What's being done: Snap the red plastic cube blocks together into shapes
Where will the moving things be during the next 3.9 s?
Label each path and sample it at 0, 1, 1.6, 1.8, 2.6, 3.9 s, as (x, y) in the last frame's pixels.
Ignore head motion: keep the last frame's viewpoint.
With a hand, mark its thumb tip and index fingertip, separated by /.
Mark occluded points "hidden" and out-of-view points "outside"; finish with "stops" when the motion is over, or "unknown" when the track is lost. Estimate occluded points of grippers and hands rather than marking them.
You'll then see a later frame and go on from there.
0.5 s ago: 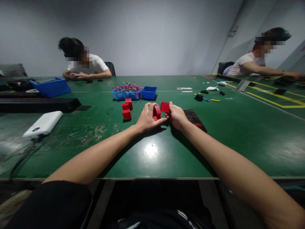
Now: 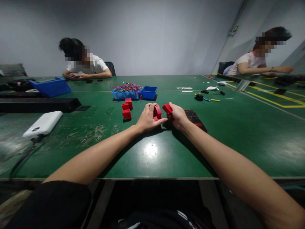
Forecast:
right hand: (168, 102)/(169, 108) (165, 110)/(167, 104) (164, 108)/(167, 104) (161, 109)/(167, 104) (160, 110)/(165, 106) (161, 111)/(162, 106)

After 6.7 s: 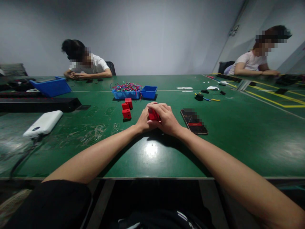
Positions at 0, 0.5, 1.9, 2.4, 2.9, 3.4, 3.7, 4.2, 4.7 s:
left hand: (161, 122)/(160, 108) (162, 124)/(158, 103) (162, 123)/(158, 100) (162, 122)/(161, 103) (161, 121)/(163, 103) (165, 124)/(164, 105) (166, 125)/(165, 106) (158, 111)/(158, 102) (159, 110)/(159, 106)
right hand: (148, 120)/(147, 107) (151, 118)/(153, 105) (154, 119)/(152, 107) (154, 118)/(154, 110) (153, 117)/(155, 105) (156, 111)/(158, 105) (156, 113)/(156, 107) (155, 114)/(155, 106) (154, 115)/(152, 106)

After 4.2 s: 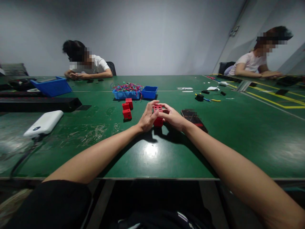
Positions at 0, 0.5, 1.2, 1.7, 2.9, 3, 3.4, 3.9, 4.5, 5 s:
red rounded plastic block: (158, 121) (157, 121) (158, 122) (158, 122) (158, 123) (158, 123) (158, 121) (159, 115) (165, 114) (166, 112)
red plastic block: (158, 111) (158, 111) (158, 112) (158, 112) (158, 115) (158, 115) (159, 114) (159, 110) (166, 107) (167, 107)
left hand: (159, 111)/(159, 102) (160, 110)/(160, 106) (160, 111)/(158, 104) (161, 111)/(158, 104) (161, 108)/(160, 107) (161, 109)/(159, 106) (163, 111)/(158, 102) (161, 110)/(161, 105) (165, 124)/(163, 120) (164, 124)/(163, 120)
right hand: (156, 114)/(156, 106) (155, 116)/(153, 106) (155, 117)/(151, 111) (155, 117)/(151, 111) (154, 122)/(151, 109) (154, 122)/(152, 109) (156, 124)/(152, 110) (157, 119)/(156, 107) (163, 110)/(164, 102) (163, 115)/(163, 107)

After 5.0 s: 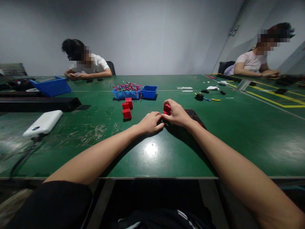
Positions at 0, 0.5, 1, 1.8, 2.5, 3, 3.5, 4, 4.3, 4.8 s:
red rounded plastic block: (166, 112) (168, 113) (173, 108) (177, 107) (181, 105) stops
red plastic block: (167, 106) (170, 105) (176, 102) (182, 98) stops
red U-shaped plastic block: (126, 111) (126, 111) (126, 111) (126, 111) (126, 111) (126, 111) (126, 111) (126, 111) (126, 111) (136, 118)
red notched plastic block: (129, 102) (129, 102) (129, 102) (129, 102) (129, 102) (129, 102) (129, 102) (129, 102) (129, 102) (141, 106)
left hand: (164, 124)/(163, 120) (164, 125)/(164, 120) (165, 125)/(164, 120) (164, 125)/(164, 120) (162, 123)/(163, 120) (156, 117)/(153, 117) (138, 99)/(134, 95) (138, 105)/(133, 99) (138, 106)/(134, 103) (148, 110)/(144, 107)
right hand: (163, 114)/(163, 107) (168, 112)/(168, 108) (175, 109)/(173, 104) (170, 108)/(168, 106) (162, 121)/(156, 116) (160, 123)/(155, 119) stops

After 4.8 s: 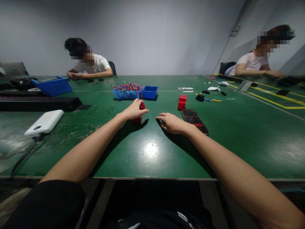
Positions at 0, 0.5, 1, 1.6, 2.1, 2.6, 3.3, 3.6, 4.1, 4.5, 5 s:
red U-shaped plastic block: (137, 118) (154, 125) (158, 129) (159, 130) (159, 130) (162, 124) (163, 113) (161, 114) (162, 111) (162, 113) (163, 114)
red notched plastic block: (142, 106) (158, 115) (160, 114) (158, 114) (157, 116) (157, 115) hidden hidden hidden hidden hidden
left hand: (148, 111)/(145, 107) (163, 121)/(163, 113) (162, 113)/(163, 107) (161, 115)/(160, 112) (162, 116)/(157, 114) (162, 113)/(159, 109) (159, 108)/(159, 116) (158, 108)/(158, 115) (159, 109)/(159, 115) (158, 110)/(160, 115) (159, 111)/(160, 115)
right hand: (161, 124)/(156, 121) (158, 125)/(158, 118) (158, 119)/(159, 108) (158, 123)/(155, 110) (159, 123)/(156, 118) (161, 116)/(159, 115) (160, 110)/(163, 105) (158, 111)/(161, 104) (159, 110)/(160, 106) (159, 111)/(158, 107) (161, 112)/(159, 108)

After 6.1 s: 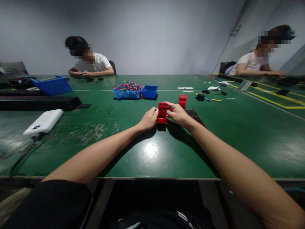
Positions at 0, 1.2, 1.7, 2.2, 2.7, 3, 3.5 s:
red U-shaped plastic block: (163, 113) (162, 113) (162, 113) (162, 112) (163, 107) (164, 107) (165, 110)
left hand: (158, 110)/(160, 114) (159, 110)/(161, 114) (158, 110)/(161, 114) (158, 107)/(161, 113) (168, 119)/(161, 109) (159, 111)/(153, 105) (161, 113)/(155, 104)
right hand: (160, 111)/(158, 106) (160, 111)/(158, 107) (160, 111)/(158, 107) (159, 110)/(159, 105) (163, 105)/(166, 99) (161, 110)/(163, 101) (159, 115)/(158, 105)

